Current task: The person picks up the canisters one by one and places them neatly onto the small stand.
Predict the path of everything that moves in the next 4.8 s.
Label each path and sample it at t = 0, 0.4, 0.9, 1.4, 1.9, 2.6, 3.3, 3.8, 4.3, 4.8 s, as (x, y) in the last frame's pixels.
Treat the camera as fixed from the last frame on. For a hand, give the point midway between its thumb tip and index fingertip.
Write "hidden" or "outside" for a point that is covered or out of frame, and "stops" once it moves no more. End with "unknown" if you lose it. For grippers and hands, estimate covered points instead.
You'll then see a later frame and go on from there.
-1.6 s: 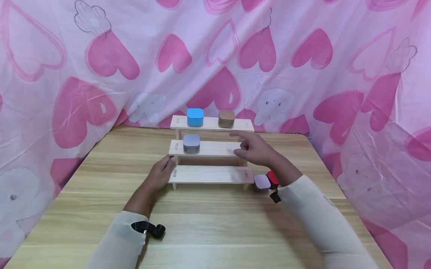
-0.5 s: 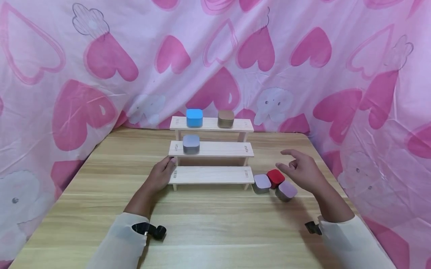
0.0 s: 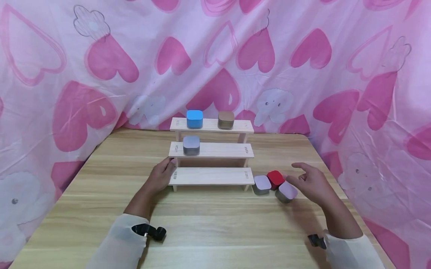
pale purple square tin: (286, 193) (286, 193) (286, 193) (286, 192) (287, 192) (293, 186) (288, 174) (281, 167) (276, 158) (264, 150)
right hand: (289, 172) (291, 180) (291, 189) (289, 195) (291, 196) (296, 190) (291, 177) (285, 168) (279, 158) (266, 150)

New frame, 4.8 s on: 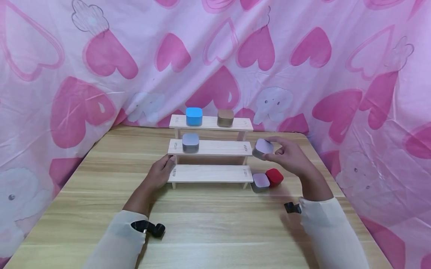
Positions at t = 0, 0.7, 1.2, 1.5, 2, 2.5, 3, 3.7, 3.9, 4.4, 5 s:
pale purple square tin: (263, 149) (242, 143) (234, 141) (230, 142) (227, 143) stops
right hand: (265, 149) (242, 143) (234, 140) (230, 140) (227, 141) (226, 141) (229, 141) (239, 143) (243, 146) (252, 151) (261, 162)

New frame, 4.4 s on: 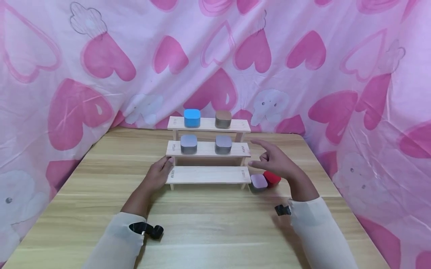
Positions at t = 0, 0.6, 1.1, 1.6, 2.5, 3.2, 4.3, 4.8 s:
pale purple square tin: (258, 183) (258, 183) (258, 183) (258, 183) (258, 183) (259, 183) (261, 176) (256, 171)
right hand: (250, 152) (259, 163) (264, 172) (262, 180) (259, 186) (259, 186) (262, 178) (257, 173)

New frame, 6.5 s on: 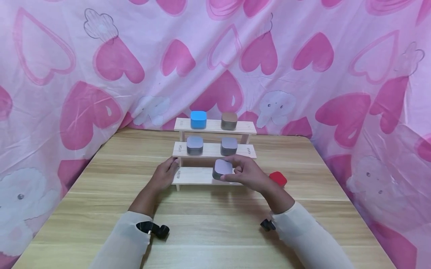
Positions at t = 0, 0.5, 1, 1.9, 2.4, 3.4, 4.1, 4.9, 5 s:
pale purple square tin: (222, 170) (213, 168) (199, 172) (192, 172) stops
right hand: (220, 170) (210, 169) (197, 171) (187, 171) (188, 171) (209, 175) (230, 183) (255, 181) (260, 180)

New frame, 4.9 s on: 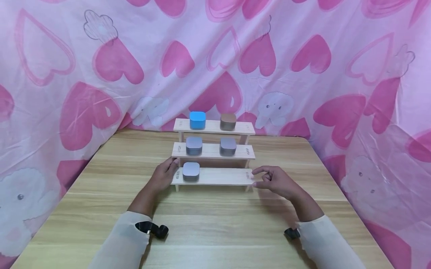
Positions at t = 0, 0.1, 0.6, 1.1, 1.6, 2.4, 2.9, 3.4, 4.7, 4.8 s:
red square tin: (275, 181) (275, 181) (275, 181) (275, 181) (275, 181) (275, 181) (275, 182) (274, 181) (267, 174) (265, 174)
right hand: (254, 181) (258, 179) (271, 174) (275, 175) (277, 179) (278, 182) (278, 183) (277, 182) (270, 175) (268, 175)

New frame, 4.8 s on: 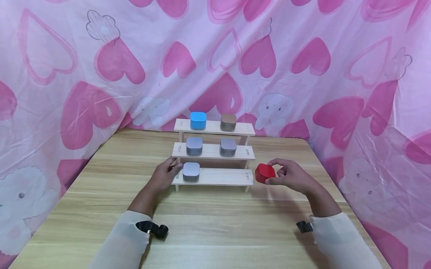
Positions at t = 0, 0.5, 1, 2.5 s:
red square tin: (265, 174) (253, 172) (241, 171) (230, 172)
right hand: (268, 176) (255, 175) (242, 173) (230, 173)

